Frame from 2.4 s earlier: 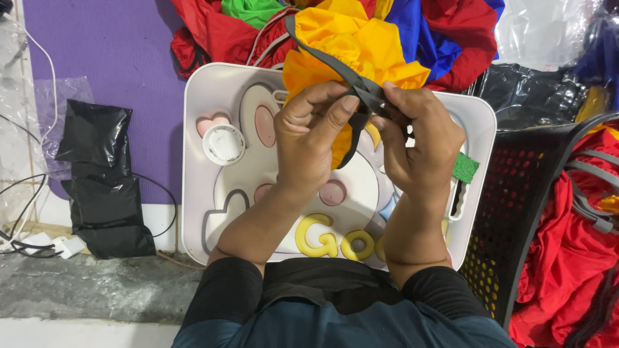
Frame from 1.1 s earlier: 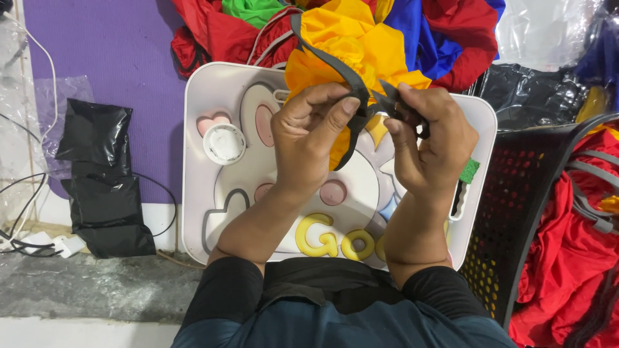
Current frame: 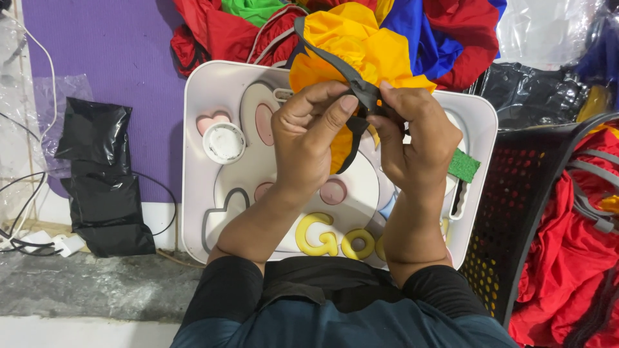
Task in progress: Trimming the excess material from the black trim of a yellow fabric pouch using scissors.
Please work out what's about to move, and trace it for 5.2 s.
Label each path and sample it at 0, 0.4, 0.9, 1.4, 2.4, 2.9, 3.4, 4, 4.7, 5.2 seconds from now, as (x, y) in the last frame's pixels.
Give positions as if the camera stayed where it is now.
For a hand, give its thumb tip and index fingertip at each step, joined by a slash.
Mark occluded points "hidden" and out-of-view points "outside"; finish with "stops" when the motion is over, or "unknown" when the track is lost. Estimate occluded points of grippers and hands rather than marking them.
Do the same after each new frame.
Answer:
small black thread snips: (381, 105) (380, 105) (393, 106) (383, 106) (378, 103) (401, 100) (382, 104) (393, 99) (382, 104) (382, 103)
right hand: (368, 108)/(381, 84) (367, 105)/(380, 85) (380, 114)/(395, 84) (367, 110)/(382, 84) (362, 107)/(378, 82) (391, 110)/(406, 82) (368, 107)/(382, 80) (381, 104)/(397, 79) (368, 108)/(383, 78) (366, 105)/(381, 81)

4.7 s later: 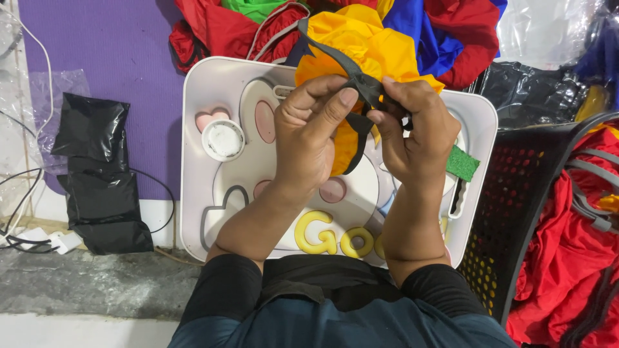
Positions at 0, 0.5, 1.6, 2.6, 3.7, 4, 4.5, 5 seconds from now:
yellow fabric pouch with black trim: (358, 62) (358, 63) (357, 61) (352, 58) (347, 59) stops
small black thread snips: (384, 102) (384, 101) (393, 103) (388, 104) (392, 105) (399, 103) (397, 106) (393, 107)
left hand: (346, 97)/(350, 84) (344, 95)/(347, 82) (344, 95)/(347, 81) (354, 106)/(356, 91) (364, 110)/(362, 97) (363, 108)/(361, 94) (369, 111)/(368, 98) (370, 109)/(368, 96)
right hand: (369, 106)/(385, 77) (367, 104)/(383, 80) (373, 111)/(393, 81) (373, 107)/(386, 84) (378, 109)/(392, 86) (387, 113)/(402, 84) (376, 111)/(394, 83) (373, 109)/(388, 87)

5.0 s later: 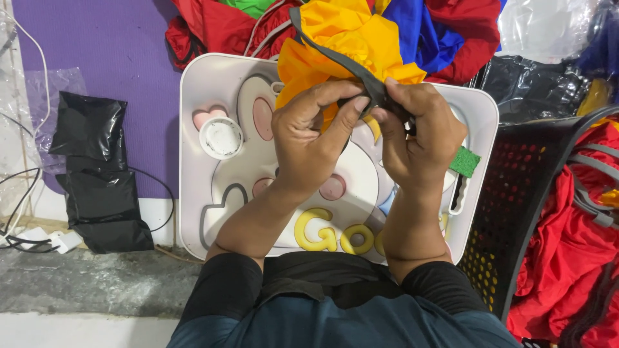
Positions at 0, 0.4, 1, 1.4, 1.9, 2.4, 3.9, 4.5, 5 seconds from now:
yellow fabric pouch with black trim: (343, 55) (347, 58) (359, 65) (351, 69) (377, 78) (374, 80) (377, 95) (378, 182) (352, 181)
small black thread snips: (392, 102) (423, 91) (403, 96) (416, 131) (469, 116) (466, 108) (417, 119) (400, 199) (387, 127)
left hand: (368, 105)/(366, 92) (348, 100)/(345, 83) (341, 98)/(339, 82) (357, 119)/(365, 104) (385, 127)/(384, 83) (370, 113)/(370, 91) (373, 128)/(373, 110) (353, 197)/(351, 193) (345, 142)/(352, 135)
right hand: (372, 104)/(387, 82) (412, 95)/(431, 72) (386, 97)/(404, 80) (379, 122)/(401, 82) (418, 105)/(444, 88) (409, 103)/(429, 81) (397, 134)/(432, 104) (382, 193)/(372, 196) (372, 135)/(365, 132)

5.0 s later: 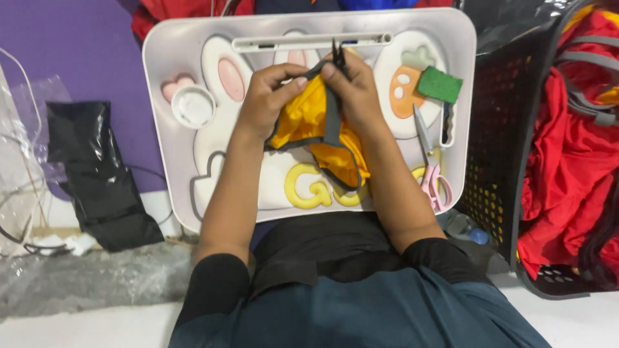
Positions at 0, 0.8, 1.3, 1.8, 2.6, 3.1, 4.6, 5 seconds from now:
small black thread snips: (339, 58) (349, 74) (344, 78) (346, 70) (336, 74) (328, 79) (328, 71) (337, 76)
left hand: (303, 85)/(310, 77) (303, 85)/(304, 78) (294, 88)/(296, 82) (310, 85)/(303, 79) (307, 80)/(305, 66) (307, 79)/(303, 67) (302, 77)/(298, 67) (307, 80)/(305, 68)
right hand: (325, 70)/(321, 69) (331, 67)/(338, 61) (319, 78)/(327, 69) (331, 75)/(333, 57) (330, 80)/(339, 58) (320, 87)/(325, 68) (327, 82)/(326, 63) (320, 85)/(332, 66)

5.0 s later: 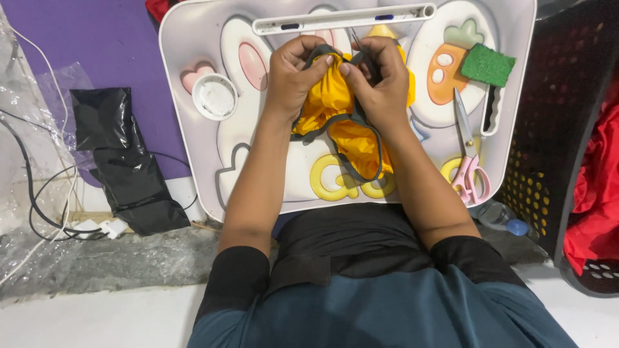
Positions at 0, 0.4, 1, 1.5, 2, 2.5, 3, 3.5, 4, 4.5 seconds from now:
small black thread snips: (365, 56) (364, 54) (358, 50) (350, 52) (347, 57) (348, 63) (349, 54) (349, 53) (342, 60) (346, 53)
left hand: (330, 63)/(328, 48) (337, 69)/(332, 57) (327, 57)/(321, 43) (324, 58)/(319, 44) (323, 58)/(318, 44) (325, 61)/(320, 47) (325, 62)/(320, 47) (324, 57)/(317, 43) stops
right hand: (345, 68)/(359, 45) (341, 73)/(357, 43) (357, 62)/(357, 38) (353, 69)/(349, 44) (348, 72)/(344, 50) (344, 75)/(340, 55) (353, 68)/(349, 51) (354, 66)/(349, 51) (347, 73)/(343, 56) (351, 67)/(346, 52)

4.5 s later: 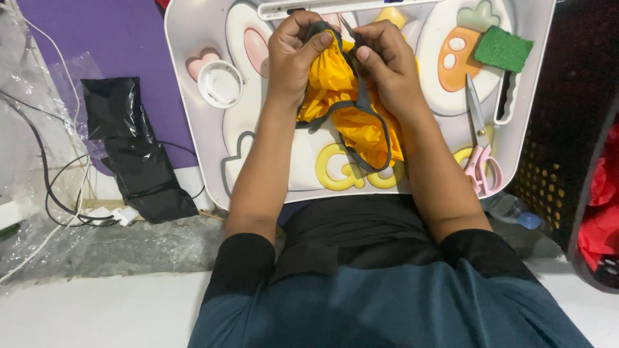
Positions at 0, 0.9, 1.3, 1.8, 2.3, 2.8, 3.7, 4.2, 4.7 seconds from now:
small black thread snips: (356, 38) (350, 45) (353, 41) (350, 48) (347, 47) (354, 39) (351, 49) stops
left hand: (330, 39)/(323, 23) (333, 49)/(327, 35) (334, 48)/(326, 35) (336, 50)/(331, 37) stops
right hand: (361, 52)/(356, 37) (357, 60)/(351, 43) (358, 55)/(355, 41) (352, 58)/(348, 46) (351, 61)/(345, 44) (358, 54)/(354, 40) (353, 62)/(349, 44) stops

